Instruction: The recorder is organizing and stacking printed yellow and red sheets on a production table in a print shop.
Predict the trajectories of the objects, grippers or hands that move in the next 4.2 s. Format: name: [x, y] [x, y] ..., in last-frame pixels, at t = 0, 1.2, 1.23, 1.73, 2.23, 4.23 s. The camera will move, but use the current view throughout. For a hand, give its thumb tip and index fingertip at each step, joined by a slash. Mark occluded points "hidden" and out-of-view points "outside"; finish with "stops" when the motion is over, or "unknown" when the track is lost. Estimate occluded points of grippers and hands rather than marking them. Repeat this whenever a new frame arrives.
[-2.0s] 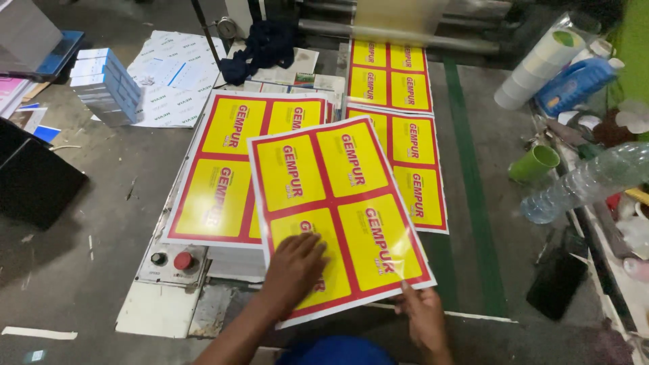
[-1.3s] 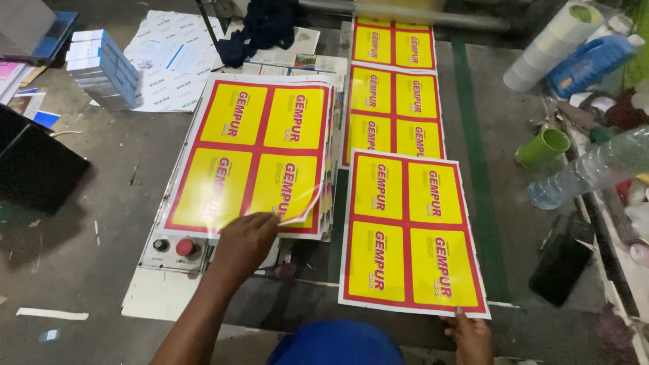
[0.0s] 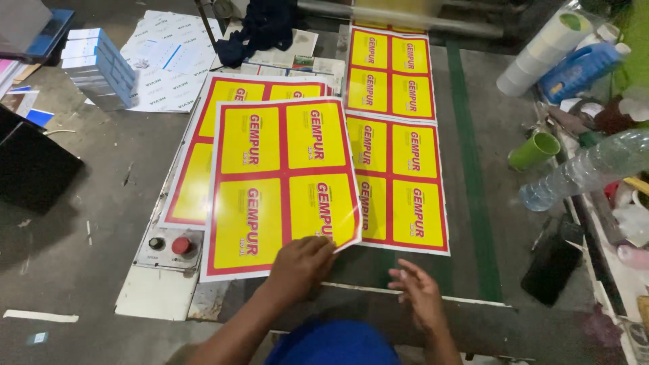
yellow and red printed sheet: [284, 182] [402, 237] [404, 239] [394, 230] [384, 40] [384, 40]
yellow and red printed sheet: [203, 152] [203, 152] [203, 152] [256, 154] [254, 162] hidden
left hand: [333, 258]/[332, 245] [281, 244]/[279, 229] [279, 242]/[278, 228] [280, 226]/[277, 218] [283, 230]/[280, 220] [160, 245]/[145, 245]
right hand: [405, 271]/[400, 262] [461, 308]/[462, 304] [462, 310]/[462, 305] [448, 308]/[447, 303] [440, 279]/[439, 277] unknown

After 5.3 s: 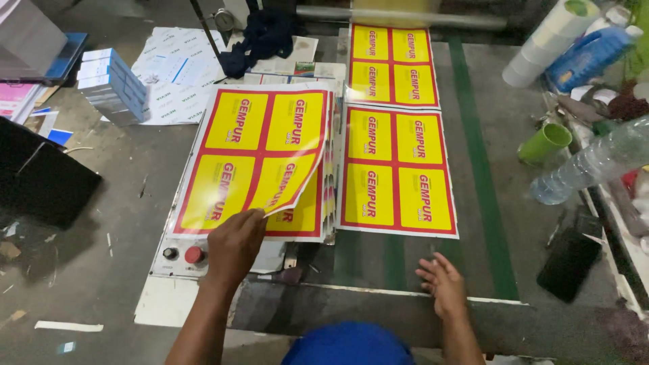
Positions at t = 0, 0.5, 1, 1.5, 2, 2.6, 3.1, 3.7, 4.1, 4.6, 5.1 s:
yellow and red printed sheet: [258, 158] [301, 189] [378, 210] [415, 228] [407, 190] [421, 59] stops
yellow and red printed sheet: hidden [216, 157] [216, 157] [265, 156] [266, 161] [314, 191] [379, 216] [417, 234] [411, 206] [400, 61] [400, 61]
yellow and red printed sheet: hidden hidden hidden hidden hidden [223, 150] [223, 150] [267, 158] [265, 159] [308, 182] [367, 198]
left hand: [270, 227]/[267, 217] [344, 284]/[343, 268] [315, 250]/[306, 224] [297, 244]/[296, 236] [292, 240]/[290, 230] [363, 285]/[367, 259] [310, 240]/[300, 217] [287, 227]/[286, 217] [287, 224]/[285, 216] [346, 261]/[347, 246] [333, 245]/[330, 231]
right hand: [435, 261]/[435, 254] [362, 264]/[354, 263] [439, 286]/[436, 281] [462, 304]/[460, 300] [439, 247]/[436, 246] [377, 267]/[368, 260] [441, 278]/[436, 278] [468, 307]/[470, 303] [449, 263]/[448, 263] [402, 272]/[397, 263] [417, 269]/[412, 265]

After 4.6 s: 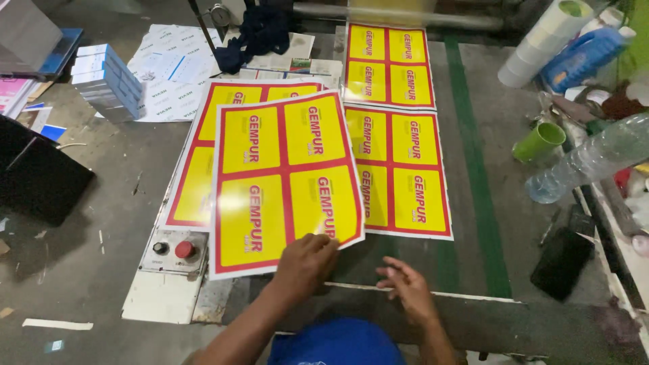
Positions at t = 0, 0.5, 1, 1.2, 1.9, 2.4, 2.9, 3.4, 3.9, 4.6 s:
yellow and red printed sheet: [287, 177] [348, 194] [403, 226] [404, 227] [374, 105] stops
yellow and red printed sheet: [201, 152] [201, 152] [201, 152] [255, 151] [251, 154] [311, 193] [373, 200] [407, 228] [392, 210] [380, 45]
yellow and red printed sheet: hidden hidden hidden hidden hidden [217, 156] [217, 156] [243, 153] [238, 158] [284, 186]
left hand: [333, 258]/[334, 243] [320, 242]/[317, 228] [278, 241]/[278, 225] [272, 222]/[273, 212] [278, 222]/[275, 213] [369, 278]/[362, 262] [290, 236]/[279, 209] [271, 224]/[272, 215] [277, 217]/[273, 211] [343, 261]/[342, 251]
right hand: [392, 270]/[387, 260] [407, 266]/[403, 263] [457, 301]/[457, 294] [459, 306]/[459, 300] [451, 277]/[448, 274] [380, 261]/[371, 254] [435, 274]/[433, 269] [462, 305]/[462, 299] [442, 283]/[443, 278] [380, 270]/[373, 259]

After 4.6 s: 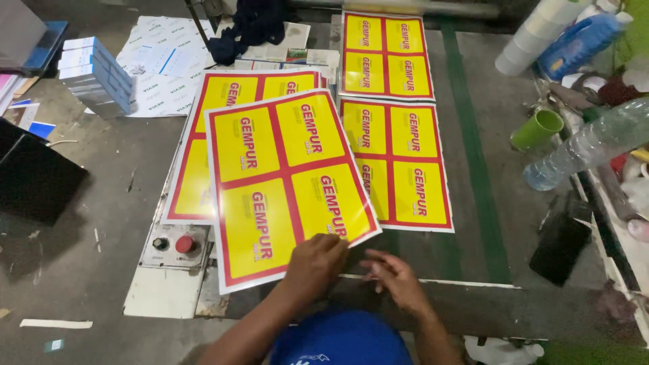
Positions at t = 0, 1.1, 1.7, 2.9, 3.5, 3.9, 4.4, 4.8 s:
yellow and red printed sheet: [289, 182] [411, 224] [390, 198] [373, 38] stops
yellow and red printed sheet: [201, 142] [250, 146] [253, 151] [329, 204] [409, 221] [391, 208] [363, 44] [363, 44]
yellow and red printed sheet: hidden hidden hidden [233, 144] [233, 144] [248, 146] [240, 147] [300, 184]
left hand: [344, 255]/[343, 245] [269, 221]/[272, 210] [280, 213]/[275, 208] [311, 240]/[308, 225] [270, 224]/[272, 214] [271, 212]/[268, 206] [276, 222]/[273, 214] [357, 271]/[355, 253]
right hand: [379, 262]/[373, 252] [464, 298]/[462, 293] [437, 266]/[435, 264] [410, 258]/[407, 254] [463, 293]/[461, 291] [442, 277]/[440, 274] [426, 257]/[425, 251] [371, 261]/[363, 250]

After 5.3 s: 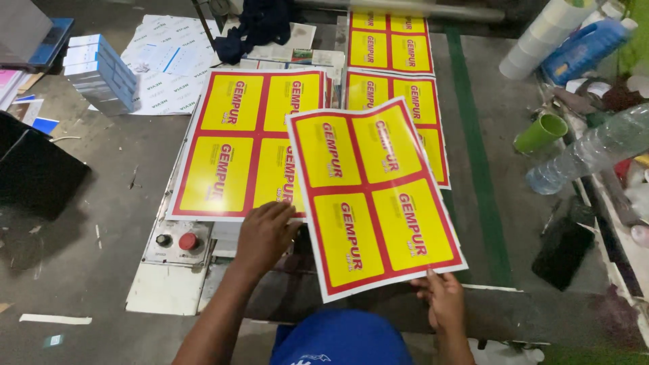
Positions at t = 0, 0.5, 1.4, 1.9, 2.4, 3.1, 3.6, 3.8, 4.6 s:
yellow and red printed sheet: [370, 195] [409, 219] [383, 86] stops
yellow and red printed sheet: [246, 140] [257, 140] [252, 147] [276, 189] [378, 200] [399, 215] [375, 80] stops
yellow and red printed sheet: hidden hidden hidden [206, 142] [206, 142] [257, 143] [245, 149] [253, 153] [364, 193]
left hand: [298, 226]/[294, 210] [276, 221]/[277, 211] [280, 219]/[278, 210] [361, 269]/[357, 256] [294, 226]/[284, 206] [272, 209]/[269, 205] [257, 210]/[256, 201] [296, 228]/[295, 216] [308, 236]/[301, 215]
right hand: [430, 269]/[426, 264] [461, 297]/[458, 293] [429, 260]/[428, 255] [373, 255]/[367, 251] [440, 273]/[437, 269] [450, 292]/[448, 288] [440, 259]/[439, 256] [416, 263]/[414, 255] [427, 268]/[425, 264]

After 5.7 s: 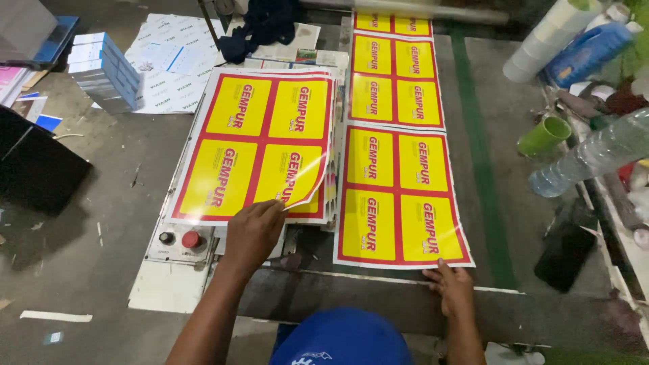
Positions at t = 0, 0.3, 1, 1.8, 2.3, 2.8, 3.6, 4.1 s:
yellow and red printed sheet: [400, 195] [397, 48] stops
yellow and red printed sheet: [259, 144] [269, 154] [346, 191] [407, 221] [398, 196] [398, 102] stops
yellow and red printed sheet: hidden hidden [237, 138] [257, 142] [259, 143] [297, 166] [394, 203] [411, 227]
yellow and red printed sheet: hidden hidden hidden hidden hidden [210, 137] [210, 137] [261, 142]
left hand: [284, 214]/[281, 206] [299, 230]/[299, 217] [319, 232]/[315, 219] [274, 211]/[273, 202] [279, 207]/[275, 201] [330, 243]/[330, 230] [295, 226]/[282, 201] [275, 214]/[277, 202]
right hand: [442, 262]/[440, 260] [424, 269]/[423, 262] [409, 264]/[404, 260] [456, 298]/[455, 293] [443, 263]/[442, 260] [402, 263]/[398, 253] [440, 276]/[440, 270] [455, 300]/[456, 296]

